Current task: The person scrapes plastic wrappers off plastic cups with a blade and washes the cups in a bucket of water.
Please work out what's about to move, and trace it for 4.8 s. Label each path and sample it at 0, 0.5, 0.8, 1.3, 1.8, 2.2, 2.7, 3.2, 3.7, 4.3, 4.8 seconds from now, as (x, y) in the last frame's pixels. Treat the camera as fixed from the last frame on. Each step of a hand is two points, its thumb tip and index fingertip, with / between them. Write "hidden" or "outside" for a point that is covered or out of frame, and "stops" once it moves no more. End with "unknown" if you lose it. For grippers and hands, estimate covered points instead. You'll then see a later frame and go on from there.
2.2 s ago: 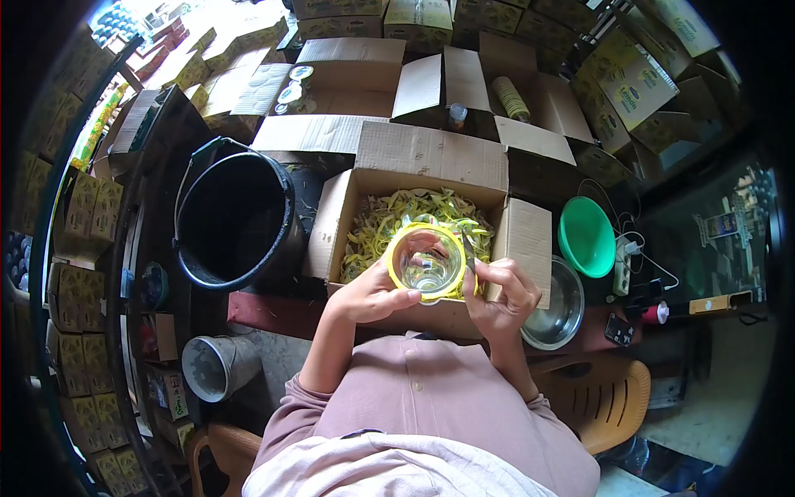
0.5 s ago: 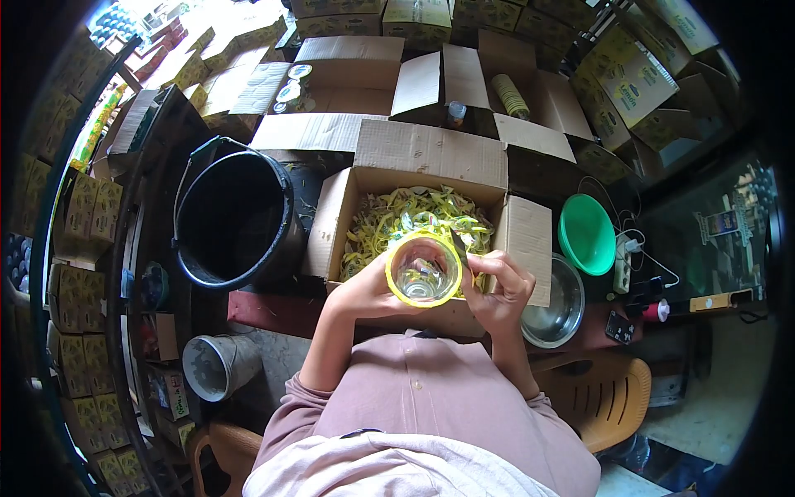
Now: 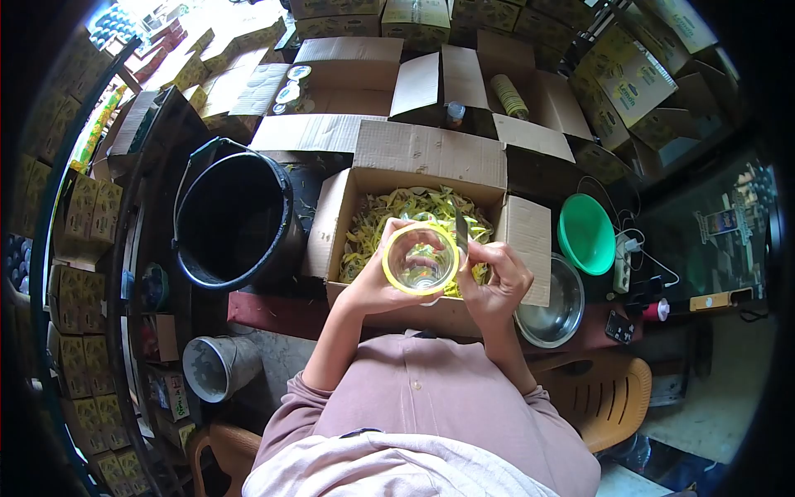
clear plastic cup with yellow rim: (421, 260) (422, 239) (421, 237) (425, 238) (424, 244) (423, 253) (424, 262) (421, 251) (418, 251) (420, 253) (415, 248)
left hand: (439, 296)/(432, 230) (434, 271)/(425, 211) (436, 268)/(420, 209) (439, 271)/(419, 215) (433, 280)/(423, 222) (428, 287)/(429, 233) (432, 308)/(440, 245) (433, 285)/(417, 222) (425, 284)/(420, 224) (423, 285)/(421, 226) (431, 282)/(415, 215)

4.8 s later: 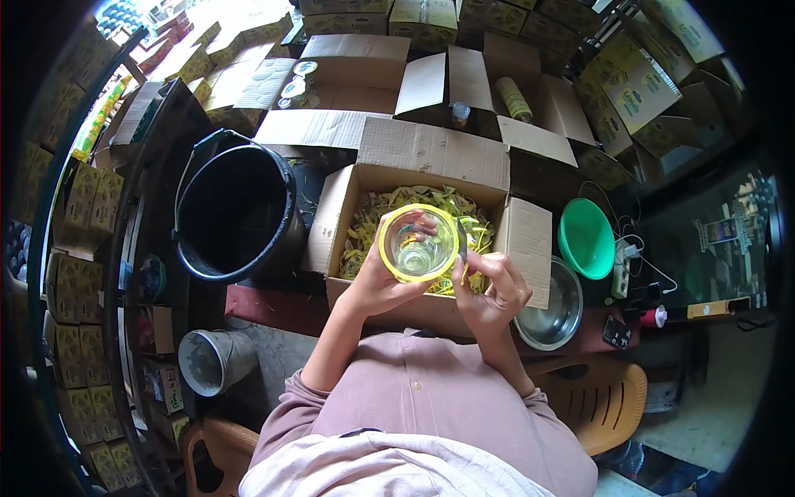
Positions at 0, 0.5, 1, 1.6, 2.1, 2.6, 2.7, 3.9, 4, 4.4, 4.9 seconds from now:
clear plastic cup with yellow rim: (419, 245) (426, 252) (425, 257) (418, 252) (421, 264) (415, 252) (415, 252) (421, 253) (422, 253) (425, 258) (424, 265)
left hand: (434, 279)/(420, 212) (436, 286)/(431, 227) (431, 292)/(438, 233) (427, 289)/(429, 222) (420, 298)/(432, 241) (434, 290)/(430, 228) (433, 292)/(429, 228) (438, 289)/(431, 226) (442, 288)/(432, 224) (440, 292)/(432, 227) (433, 303)/(436, 241)

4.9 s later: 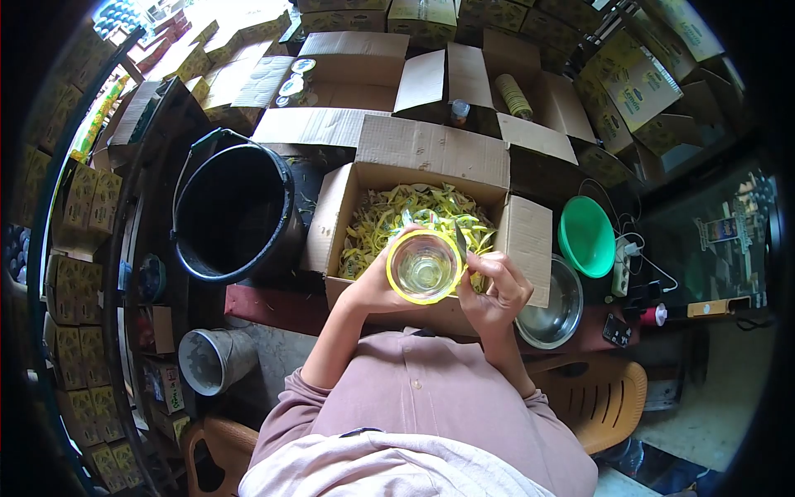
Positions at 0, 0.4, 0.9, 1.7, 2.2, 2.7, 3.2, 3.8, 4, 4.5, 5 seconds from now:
clear plastic cup with yellow rim: (424, 266) (419, 261) (422, 270) (420, 245) (424, 255) (425, 257) (428, 260) (429, 267) (422, 259) (410, 250) (404, 236)
flat metal blade: (461, 244) (460, 252) (456, 251) (464, 244) (465, 243) (464, 246) (466, 245) (464, 242) (473, 248) (463, 266) (481, 245)
left hand: (433, 303)/(436, 242) (435, 296)/(433, 234) (429, 310)/(440, 247) (440, 279)/(428, 219) (435, 289)/(433, 228) (433, 291)/(433, 229) (431, 295)/(437, 237) (436, 305)/(441, 236) (438, 300)/(436, 232) (432, 272)/(427, 234) (418, 262)/(393, 212)
right hand: (463, 268)/(467, 257) (459, 271)/(464, 261) (461, 270)/(463, 258) (459, 264)/(467, 259) (464, 266)/(469, 254) (462, 266)/(467, 253) (467, 268)/(470, 257) (464, 267)/(469, 255) (467, 267)/(475, 260) (473, 275)/(484, 220) (483, 263)/(489, 249)

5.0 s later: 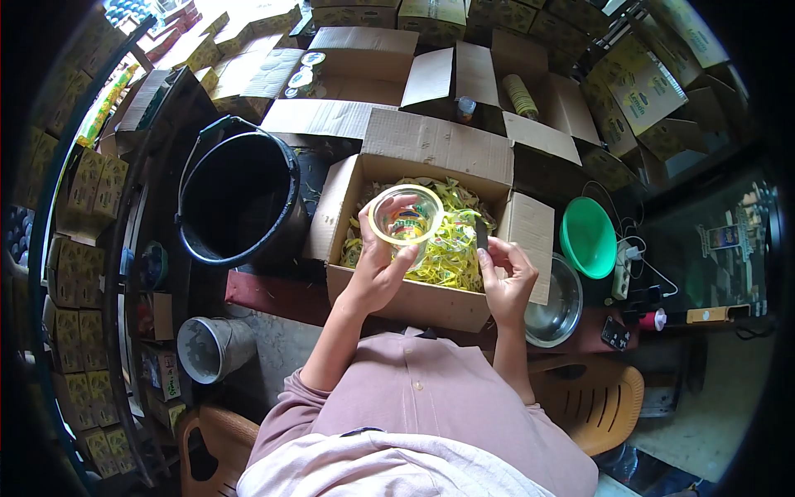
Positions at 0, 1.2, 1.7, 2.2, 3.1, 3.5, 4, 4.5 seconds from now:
clear plastic cup with yellow rim: (406, 222) (412, 274) (418, 281) (422, 279) (424, 279) (401, 268) (418, 266) (421, 274)
flat metal blade: (482, 236) (455, 282) (465, 268) (467, 282) (479, 250) (494, 253) (513, 286) (513, 231)
left hand: (419, 248)/(396, 198) (436, 308)/(401, 245) (441, 317)/(410, 251) (445, 314)/(416, 250) (442, 311)/(425, 253) (411, 282)/(396, 242) (424, 277)/(413, 238) (425, 285)/(416, 244)
right hand: (483, 253)/(489, 240) (449, 295)/(457, 291) (458, 285)/(468, 278) (459, 294)/(469, 291) (472, 267)/(480, 262) (494, 255)/(514, 229) (511, 285)/(525, 272) (512, 230)/(522, 218)

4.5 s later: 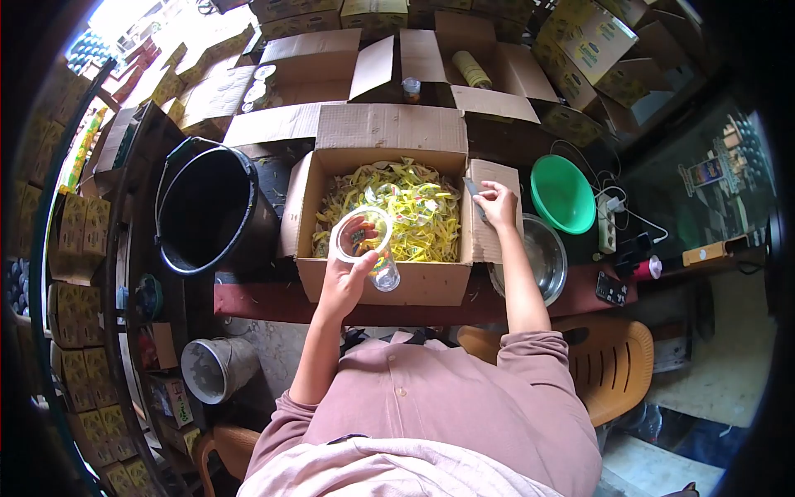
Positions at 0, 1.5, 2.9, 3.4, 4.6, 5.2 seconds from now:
clear plastic cup with yellow rim: (369, 244) (210, 222) hidden hidden hidden hidden
flat metal blade: (475, 196) (435, 196) (435, 196) (435, 196) (435, 196) (482, 198)
clear plastic cup with yellow lemon lid: (255, 93) (255, 93) (255, 93) (258, 94) (200, 249) (187, 224)
left hand: (373, 253)/(360, 216) (154, 262)/(143, 264) (181, 238)/(172, 241) (179, 240)/(168, 243) (218, 261)/(208, 236) (197, 227)/(184, 218)
right hand: (475, 196)/(482, 182) (233, 237)/(223, 223) (353, 40)/(350, 27) (264, 109)/(257, 92) (390, 212)/(404, 196) (483, 207)/(491, 207)

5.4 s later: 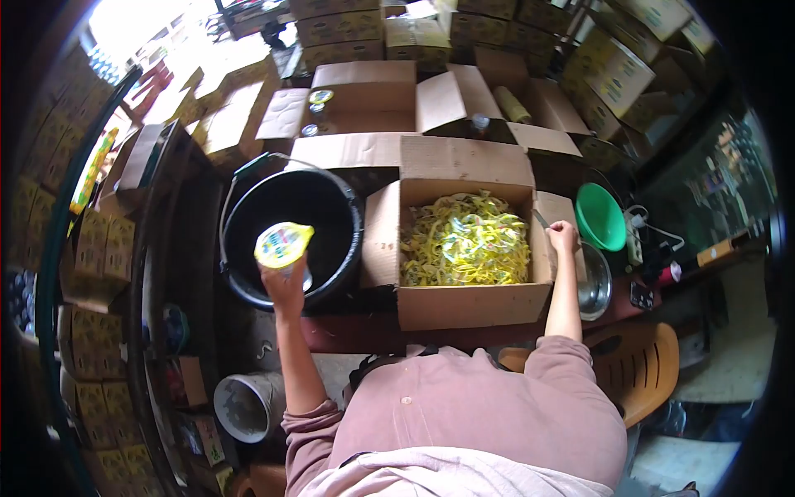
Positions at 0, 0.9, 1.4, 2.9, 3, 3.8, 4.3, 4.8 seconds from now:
flat metal blade: (543, 222) (290, 238) (298, 239) (289, 237) (291, 239) (326, 246) (432, 260) (467, 282)
clear plastic cup with yellow lemon lid: (284, 247) (295, 249) (299, 248) (294, 243) (295, 244) (294, 248) (296, 264) (295, 258)
left hand: (303, 253)/(286, 241) (317, 261)/(287, 231) (320, 262)/(288, 232) (311, 255)/(275, 231) (311, 257)/(277, 232) (312, 253)/(279, 233) (311, 265)/(291, 237) (303, 256)/(304, 243)
right hand: (545, 230)/(551, 227) (326, 237)/(298, 237) (332, 232)/(312, 238) (319, 246)/(302, 240) (323, 248)/(307, 241) (353, 250)/(338, 243) (452, 271)/(444, 255) (483, 292)/(477, 277)

